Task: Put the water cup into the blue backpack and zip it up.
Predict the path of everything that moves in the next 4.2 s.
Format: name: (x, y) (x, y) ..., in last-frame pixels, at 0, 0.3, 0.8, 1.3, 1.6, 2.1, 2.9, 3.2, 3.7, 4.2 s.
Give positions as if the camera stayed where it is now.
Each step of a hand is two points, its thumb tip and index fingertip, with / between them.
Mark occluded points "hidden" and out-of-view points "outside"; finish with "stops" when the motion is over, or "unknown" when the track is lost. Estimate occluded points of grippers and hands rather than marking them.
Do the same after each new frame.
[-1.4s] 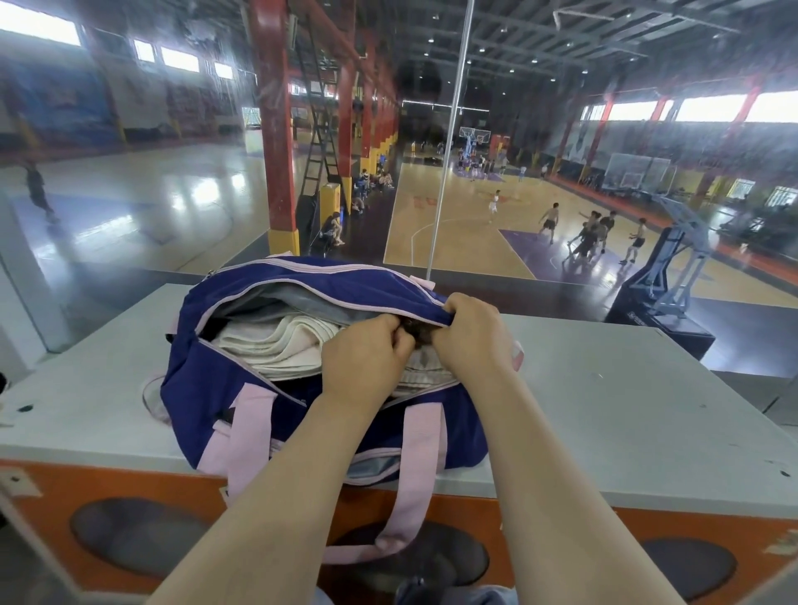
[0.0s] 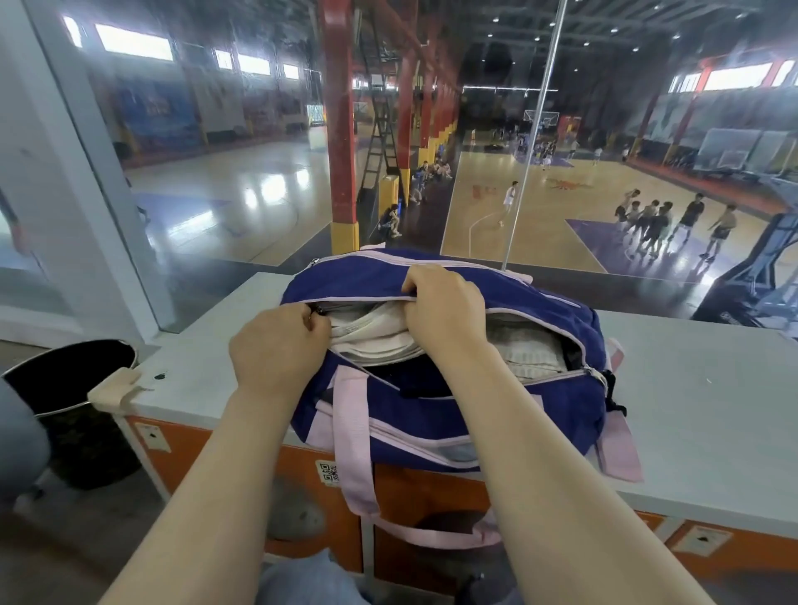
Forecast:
blue duffel bag with pink straps: (446, 359) (446, 360) (442, 357) (428, 358) (424, 356) (424, 357) (423, 357) (423, 356) (427, 349) (432, 350)
left hand: (309, 304)/(307, 332) (304, 309)/(301, 342) (282, 328)/(292, 310) (509, 330)/(519, 323) (611, 389)/(609, 382) (587, 373)/(581, 373) (558, 357)/(565, 355) (545, 350)/(554, 349) (488, 341)/(490, 339) (468, 333)/(472, 333)
right hand: (422, 295)/(407, 290) (415, 297)/(404, 290) (398, 315)/(381, 296) (591, 318)/(570, 310) (622, 375)/(614, 385) (594, 377)/(585, 381) (570, 368)/(576, 366) (574, 361)/(580, 359) (582, 351)/(596, 357) (488, 340)/(494, 338)

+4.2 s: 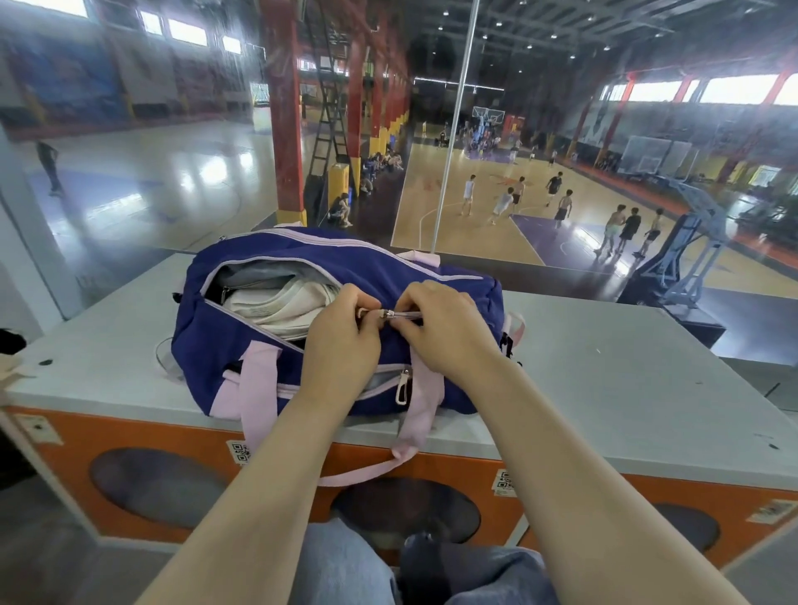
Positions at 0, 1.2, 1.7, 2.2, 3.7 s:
blue duffel bag with pink straps: (339, 324) (364, 322) (360, 322) (355, 322) (348, 325)
left hand: (374, 307)/(376, 307) (215, 318)/(215, 303) (452, 373)/(430, 359) (422, 370)/(418, 362) (253, 363)/(247, 366)
right hand: (393, 314)/(399, 313) (443, 308)/(433, 297) (442, 366)/(453, 370) (441, 359)/(465, 375) (442, 347)/(447, 363)

